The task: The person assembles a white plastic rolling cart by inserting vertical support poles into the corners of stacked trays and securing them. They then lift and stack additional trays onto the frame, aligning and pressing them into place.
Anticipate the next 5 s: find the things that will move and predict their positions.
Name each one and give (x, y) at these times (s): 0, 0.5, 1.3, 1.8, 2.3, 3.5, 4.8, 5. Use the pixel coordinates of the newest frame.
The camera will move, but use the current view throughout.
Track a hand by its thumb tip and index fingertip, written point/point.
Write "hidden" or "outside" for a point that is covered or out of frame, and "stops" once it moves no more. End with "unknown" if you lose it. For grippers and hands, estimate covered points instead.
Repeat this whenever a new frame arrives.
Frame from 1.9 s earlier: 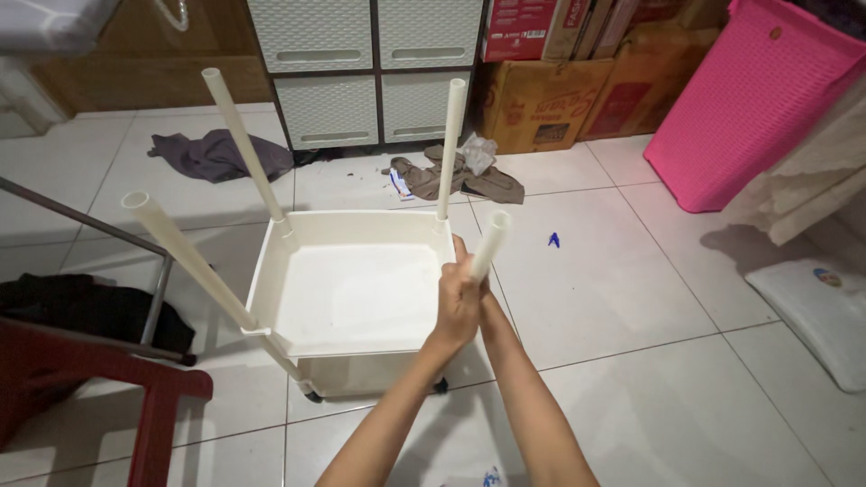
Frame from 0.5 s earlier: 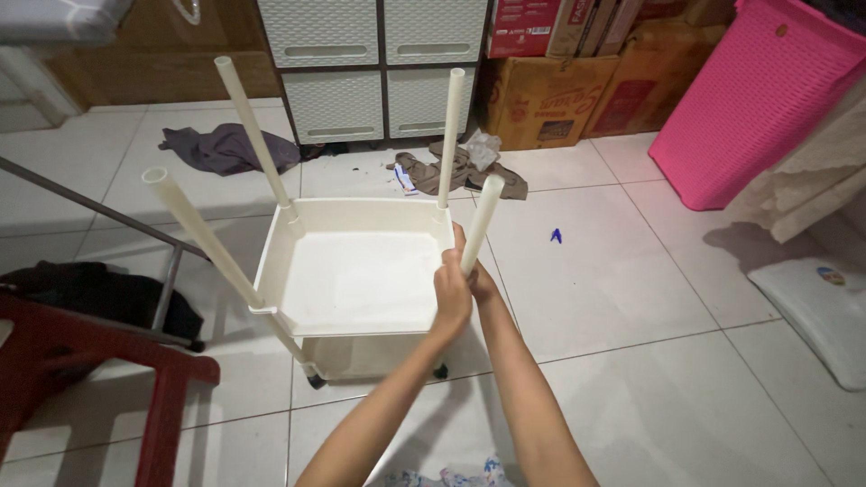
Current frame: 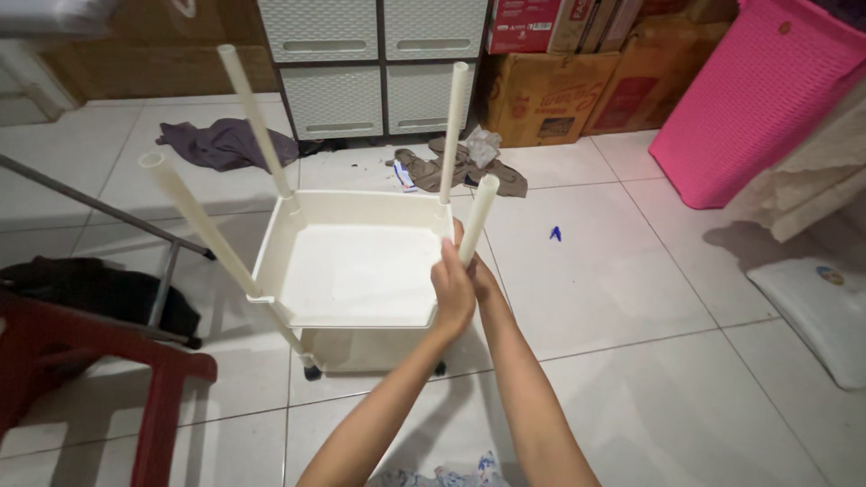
white plastic rolling cart frame with poles: (359, 271) (376, 258) (370, 269) (369, 258) (362, 262) (362, 257) (375, 250) (369, 253)
left hand: (455, 248)/(472, 272) (476, 307)/(453, 259) (465, 310)/(441, 270) (450, 300)/(436, 263) (460, 303)/(435, 270) (455, 306)/(444, 279) (447, 299)/(439, 269) (432, 265)/(417, 234)
right hand: (452, 262)/(453, 223) (499, 207)/(486, 202) (440, 251)/(459, 274) (461, 236)/(452, 269) (438, 243)/(460, 272) (431, 217)/(447, 245) (446, 239)/(444, 264) (425, 270)/(462, 263)

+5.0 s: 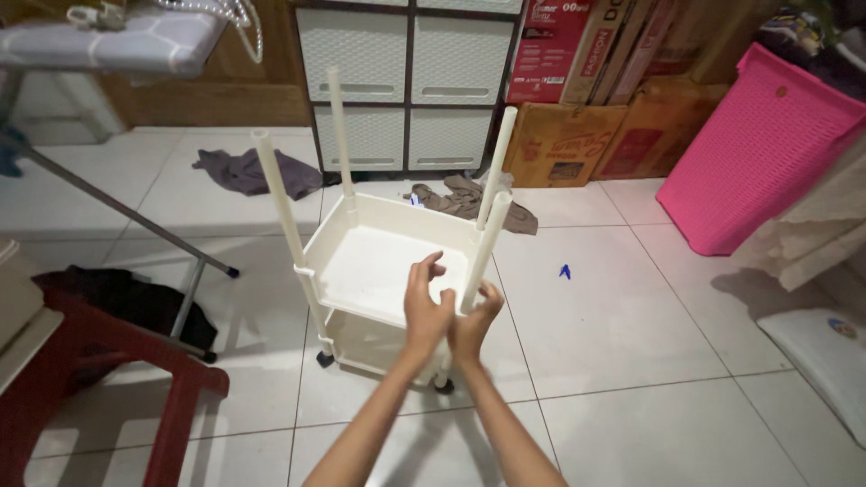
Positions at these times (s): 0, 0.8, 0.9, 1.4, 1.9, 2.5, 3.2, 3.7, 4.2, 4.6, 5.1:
white plastic rolling cart frame with poles: (392, 273) (361, 296) (365, 292) (432, 265) (454, 261) (458, 267) (457, 263) (447, 264) (451, 262) (459, 266) (457, 274)
left hand: (453, 287)/(440, 257) (482, 245)/(467, 275) (481, 243)/(472, 276) (453, 295)/(456, 298) (410, 268)/(420, 281) (406, 246)/(410, 278) (487, 322)/(483, 300) (489, 316)/(478, 317) (490, 317)/(478, 320) (443, 199)/(402, 154) (511, 312)/(499, 299)
right hand: (444, 292)/(480, 287) (431, 319)/(459, 292) (428, 315)/(456, 303) (424, 354)/(451, 333) (433, 317)/(451, 312) (420, 322)/(442, 314) (514, 273)/(535, 296) (532, 255)/(519, 278) (524, 259)/(524, 292) (518, 264)/(524, 291) (552, 130)/(570, 93)

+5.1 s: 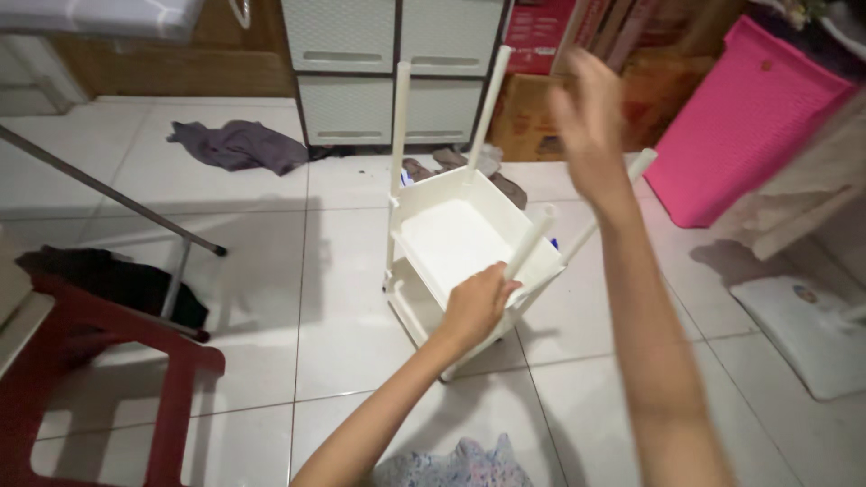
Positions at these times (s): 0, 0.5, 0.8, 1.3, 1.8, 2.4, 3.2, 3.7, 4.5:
white plastic rolling cart frame with poles: (463, 250) (452, 259) (457, 257) (457, 261) (461, 264) (450, 261) (446, 274) (447, 269) (424, 274)
left hand: (517, 284)/(505, 272) (499, 313)/(503, 300) (436, 260)/(439, 255) (385, 200)/(364, 175) (398, 235)/(387, 252) (382, 228)/(383, 259) (426, 273)/(400, 251) (485, 332)/(462, 283) outside
right hand: (559, 104)/(575, 67) (395, 109)/(411, 73) (390, 124)/(404, 74) (522, 180)/(642, 125) (574, 230)/(579, 263) (548, 242)/(535, 269) (588, 246)/(579, 237) (553, 283)/(536, 280) outside

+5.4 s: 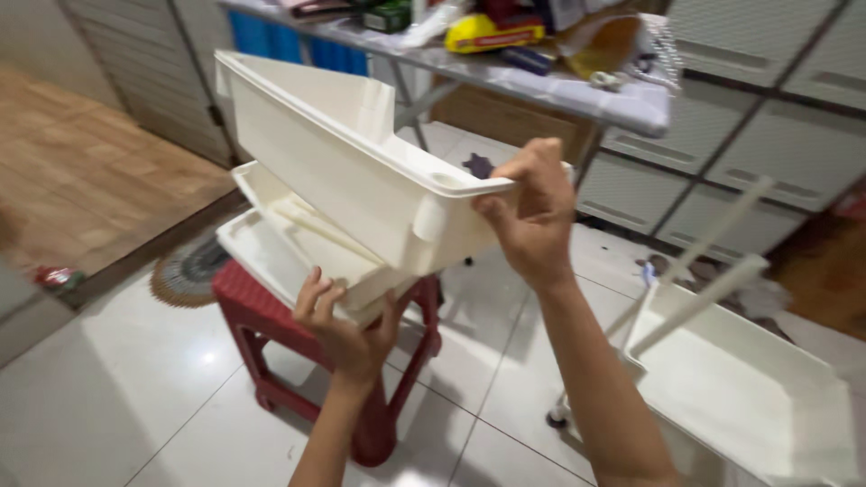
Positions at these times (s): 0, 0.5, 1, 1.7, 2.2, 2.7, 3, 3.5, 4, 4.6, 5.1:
white plastic rolling cart frame with poles: (731, 386) (731, 386) (731, 386) (731, 386) (731, 386) (731, 386) (743, 366) (764, 367) (781, 373) (798, 369) (809, 379)
white plastic tray: (372, 169) (834, 139) outside outside outside outside outside outside outside outside outside
left hand: (391, 289)/(340, 283) (699, 327)/(696, 290) outside (817, 189)/(697, 137) (794, 130)/(780, 137) (736, 171)/(736, 180) (735, 215)/(745, 206) (743, 235)/(745, 213) (753, 238)/(800, 198) (718, 213)/(763, 173) (764, 226)/(810, 182)
right hand: (477, 204)/(493, 196) outside outside outside outside outside outside outside outside outside outside

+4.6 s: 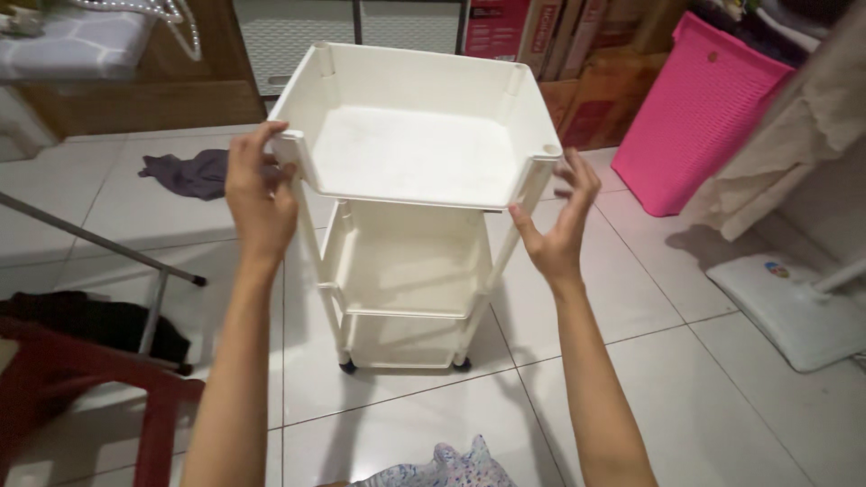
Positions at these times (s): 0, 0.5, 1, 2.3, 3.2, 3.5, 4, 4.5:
white plastic rolling cart frame with poles: (406, 268) (417, 269) (407, 267) (397, 271) (421, 272) (436, 271) (425, 267) (417, 262)
white plastic tray: (417, 135) (416, 137) (417, 134) (425, 133) (462, 133) (461, 130) (455, 121) (433, 123)
left hand: (287, 170)/(282, 123) (306, 172)/(292, 125) (516, 199)/(544, 165) (471, 246)/(478, 248) (354, 210)/(344, 194) (397, 197)/(405, 199) (399, 199)/(406, 210) (424, 216)/(427, 220)
right hand: (510, 204)/(576, 149) (517, 206)/(546, 151) (515, 214)/(542, 155) (502, 198)/(486, 176) (561, 155)/(561, 158) (427, 170)/(416, 143) (412, 157)/(397, 144) (440, 175)/(431, 163)

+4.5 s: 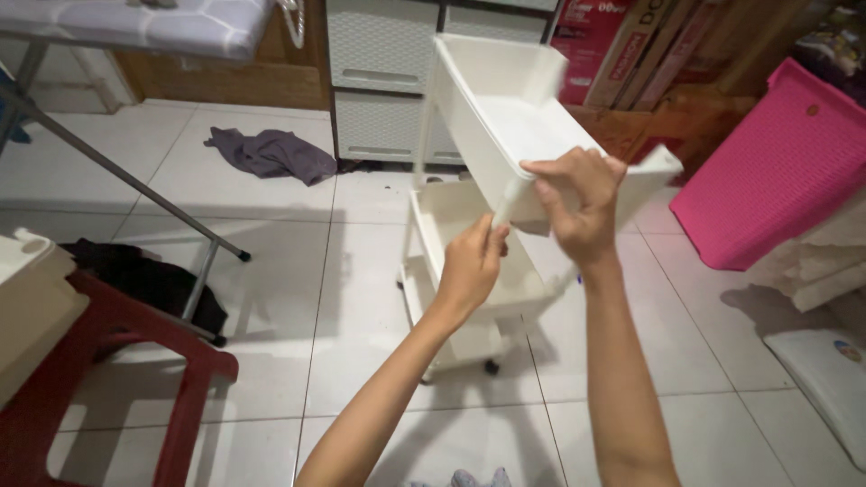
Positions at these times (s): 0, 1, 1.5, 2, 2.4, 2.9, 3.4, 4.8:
white plastic rolling cart frame with poles: (484, 268) (465, 265) (472, 273) (458, 280) (473, 274) (469, 272) (466, 274) (461, 266)
white plastic tray: (539, 129) (517, 121) (532, 149) (519, 145) (501, 151) (533, 149) (498, 148) (508, 140)
left hand: (502, 222)/(501, 227) (479, 245)/(474, 235) (429, 231)/(431, 218) (445, 234)/(433, 219) (434, 242)/(430, 238) (422, 246)/(431, 246) (399, 240)/(407, 270) (470, 274)/(469, 266)
right hand: (534, 184)/(527, 170) (512, 166)/(522, 161) (528, 219)/(527, 176) (453, 192)/(443, 171) (509, 66)/(498, 10) (388, 118)/(403, 66) (506, 142)/(512, 122) (422, 179)/(439, 111)

